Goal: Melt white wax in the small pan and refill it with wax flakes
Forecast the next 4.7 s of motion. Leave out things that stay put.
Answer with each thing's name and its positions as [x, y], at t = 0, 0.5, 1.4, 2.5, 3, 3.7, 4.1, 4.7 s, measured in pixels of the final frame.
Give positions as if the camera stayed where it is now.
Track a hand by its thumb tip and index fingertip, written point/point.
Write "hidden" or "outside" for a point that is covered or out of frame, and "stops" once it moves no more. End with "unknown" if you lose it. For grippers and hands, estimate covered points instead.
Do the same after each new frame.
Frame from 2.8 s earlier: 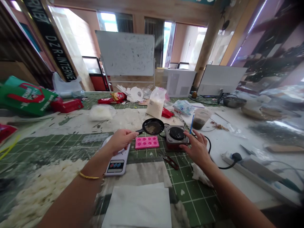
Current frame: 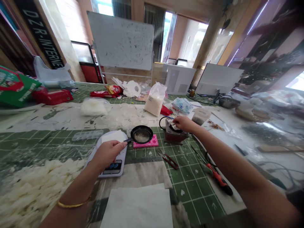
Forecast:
crumpled white tissue: [174, 125] [171, 125] [183, 128] [186, 168] [182, 131] [179, 127] [181, 130] [178, 125]
thin blue stirring tool: hidden hidden [177, 117] [169, 165] stops
right hand: [177, 124]/[172, 123] [172, 125]/[170, 125] [180, 126]/[178, 125] [194, 174]/[184, 166] [185, 127]/[182, 124] [179, 125]/[177, 125] [179, 127]/[176, 127] [178, 124]/[175, 125]

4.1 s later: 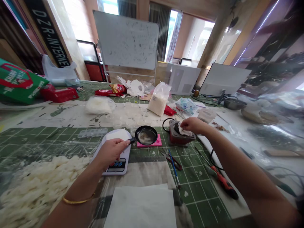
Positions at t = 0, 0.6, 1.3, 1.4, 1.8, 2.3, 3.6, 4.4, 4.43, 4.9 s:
small black pan with wooden handle: [146, 135] [144, 133] [144, 132] [145, 132] [146, 134] [146, 133] [151, 133] stops
crumpled white tissue: [185, 131] [182, 125] [184, 162] [181, 159] [179, 154] [184, 159] stops
thin blue stirring tool: [173, 165] [173, 165] [173, 165] [173, 165] [173, 165] [173, 165] [180, 145] stops
left hand: [129, 141]/[125, 149] [129, 139]/[123, 148] [130, 140]/[125, 147] [131, 140]/[126, 146] [132, 141]/[128, 148] [132, 140]/[129, 147] [138, 141]/[135, 148] [141, 140]/[137, 147] stops
right hand: [184, 128]/[180, 128] [183, 125]/[179, 125] [187, 160]/[183, 159] [184, 155]/[180, 151] [183, 151]/[181, 145] [184, 155]/[183, 155] [187, 152]/[186, 149] stops

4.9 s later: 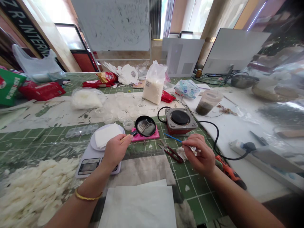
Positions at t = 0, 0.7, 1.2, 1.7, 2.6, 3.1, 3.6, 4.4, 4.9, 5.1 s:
small black pan with wooden handle: [145, 126] [140, 122] [142, 121] [145, 121] [145, 121] hidden hidden [140, 126] [136, 123] [137, 122]
left hand: [132, 136]/[130, 141] [125, 133]/[123, 138] [128, 131]/[126, 137] [132, 132]/[130, 137] [132, 131]/[130, 137] unknown
right hand: [186, 148]/[184, 145] [185, 148]/[184, 144] [186, 149]/[184, 145] [186, 149]/[183, 144] [186, 149]/[184, 144] [183, 150]/[179, 145] [180, 150]/[176, 145] stops

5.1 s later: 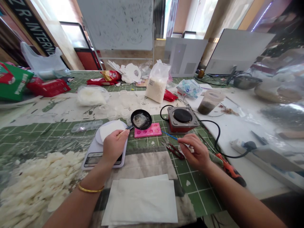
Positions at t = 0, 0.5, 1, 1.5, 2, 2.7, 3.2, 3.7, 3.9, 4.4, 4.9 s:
small black pan with wooden handle: [141, 119] [141, 119] [135, 119] [133, 121] [136, 122] [133, 119] [136, 119] [135, 118] [131, 120] [128, 121] [131, 124]
left hand: [128, 131]/[127, 134] [130, 131]/[128, 133] [121, 131]/[119, 136] [118, 133]/[117, 137] [122, 135]/[120, 138] [120, 131]/[118, 134] [124, 131]/[122, 132] [122, 131]/[120, 133] [115, 132]/[113, 135] [114, 134]/[111, 136] [116, 137]/[112, 139]

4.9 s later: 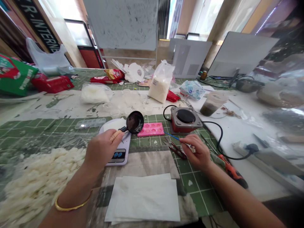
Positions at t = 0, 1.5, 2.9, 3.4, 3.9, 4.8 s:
small black pan with wooden handle: [135, 122] [144, 119] [141, 120] [141, 120] [137, 117] [139, 120]
thin blue stirring tool: [177, 138] [178, 138] [149, 126] [149, 128] [149, 135] [153, 137]
left hand: [121, 134]/[116, 137] [131, 135]/[126, 131] [128, 136]/[125, 131] [129, 136]/[125, 132] [125, 134]/[120, 131] [127, 136]/[123, 133]
right hand: [184, 147]/[180, 141] [185, 147]/[182, 142] [151, 129]/[147, 128] [152, 130]/[147, 128] [153, 139]/[149, 136] [160, 145]/[154, 141]

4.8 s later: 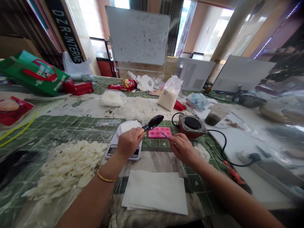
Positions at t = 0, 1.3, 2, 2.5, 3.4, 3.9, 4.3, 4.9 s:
small black pan with wooden handle: [155, 121] [164, 123] [164, 124] [162, 122] [157, 119] stops
thin blue stirring tool: [166, 136] [173, 130] [168, 133] [176, 134] [175, 133] stops
left hand: [145, 133]/[141, 131] [148, 138]/[147, 134] [149, 138]/[148, 133] [148, 137]/[146, 131] [141, 134]/[141, 128] [141, 133]/[139, 129] stops
right hand: [172, 144]/[167, 139] [178, 138]/[174, 133] [174, 137]/[170, 135] [180, 140]/[178, 137] [179, 141]/[174, 133] [181, 140]/[177, 131] [181, 141]/[178, 131] [181, 141]/[177, 135]

